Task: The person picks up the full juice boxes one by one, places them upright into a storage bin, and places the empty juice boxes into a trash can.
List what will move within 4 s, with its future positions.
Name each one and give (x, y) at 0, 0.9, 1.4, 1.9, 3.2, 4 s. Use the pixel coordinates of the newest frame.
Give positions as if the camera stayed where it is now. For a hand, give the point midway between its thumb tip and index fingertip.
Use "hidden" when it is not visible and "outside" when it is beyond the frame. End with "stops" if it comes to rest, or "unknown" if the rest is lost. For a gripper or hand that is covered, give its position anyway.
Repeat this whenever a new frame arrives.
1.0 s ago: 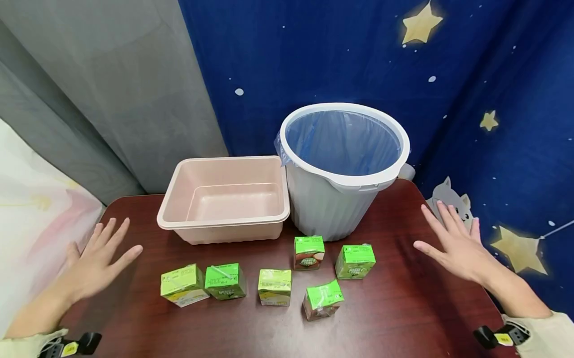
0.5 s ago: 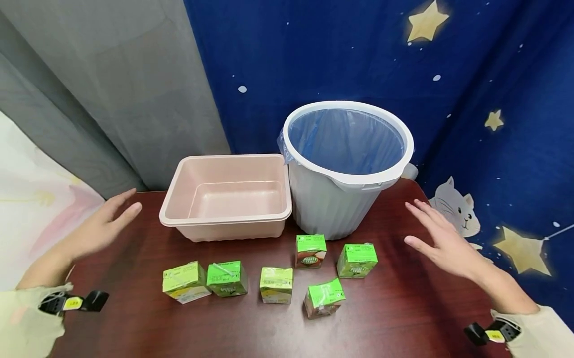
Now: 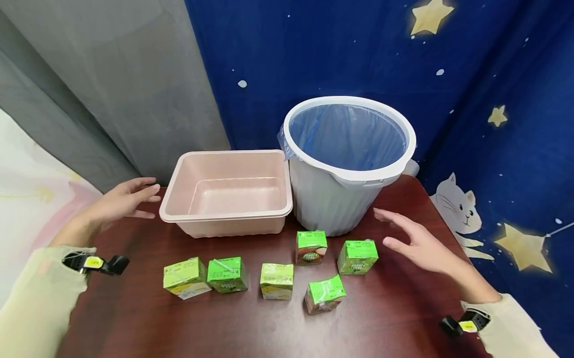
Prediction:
green juice box: (358, 258) (356, 258) (355, 257) (362, 251) (283, 211) (220, 177)
left hand: (152, 184) (167, 192) stops
right hand: (375, 227) (344, 251) (342, 252) (347, 242) (261, 196) (193, 164)

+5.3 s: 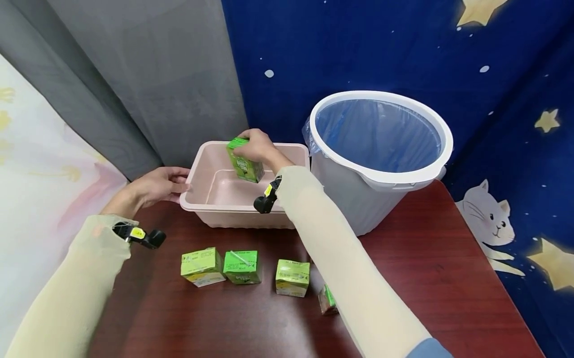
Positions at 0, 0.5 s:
right hand: (229, 147) (234, 159)

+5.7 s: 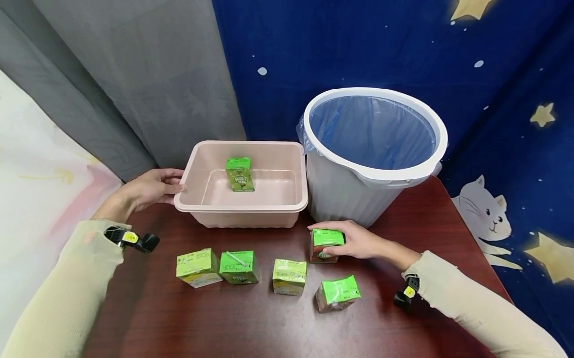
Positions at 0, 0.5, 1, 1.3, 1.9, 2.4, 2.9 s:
red juice box with green top: (326, 245) (336, 246) (336, 240) (327, 227) (281, 190) (247, 166) (236, 153)
right hand: (311, 241) (319, 242) (317, 234) (308, 219) (261, 176) (226, 158) (217, 146)

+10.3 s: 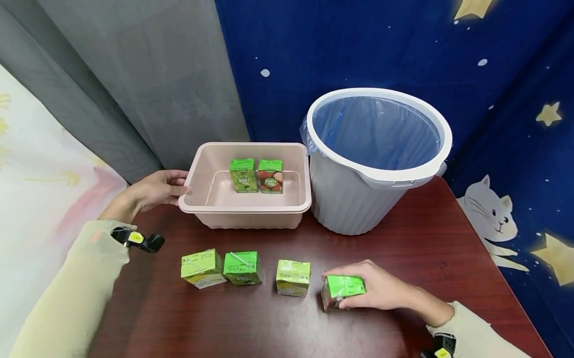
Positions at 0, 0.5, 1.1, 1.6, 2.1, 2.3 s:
red juice box with green top: (342, 292) (351, 265) (338, 228) (298, 207) (244, 173) (227, 164)
right hand: (325, 291) (332, 260) (316, 223) (271, 198) (217, 162) (200, 154)

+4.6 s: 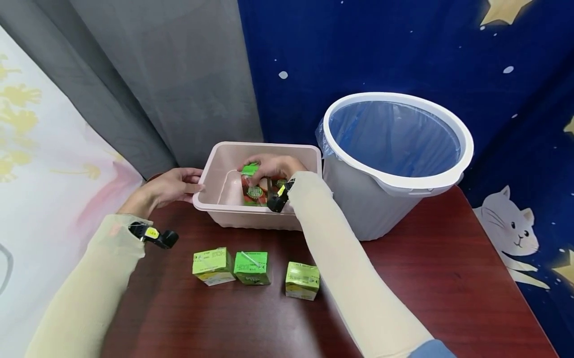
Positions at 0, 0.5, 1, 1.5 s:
right hand: (239, 179) (241, 189) (243, 195) (240, 191)

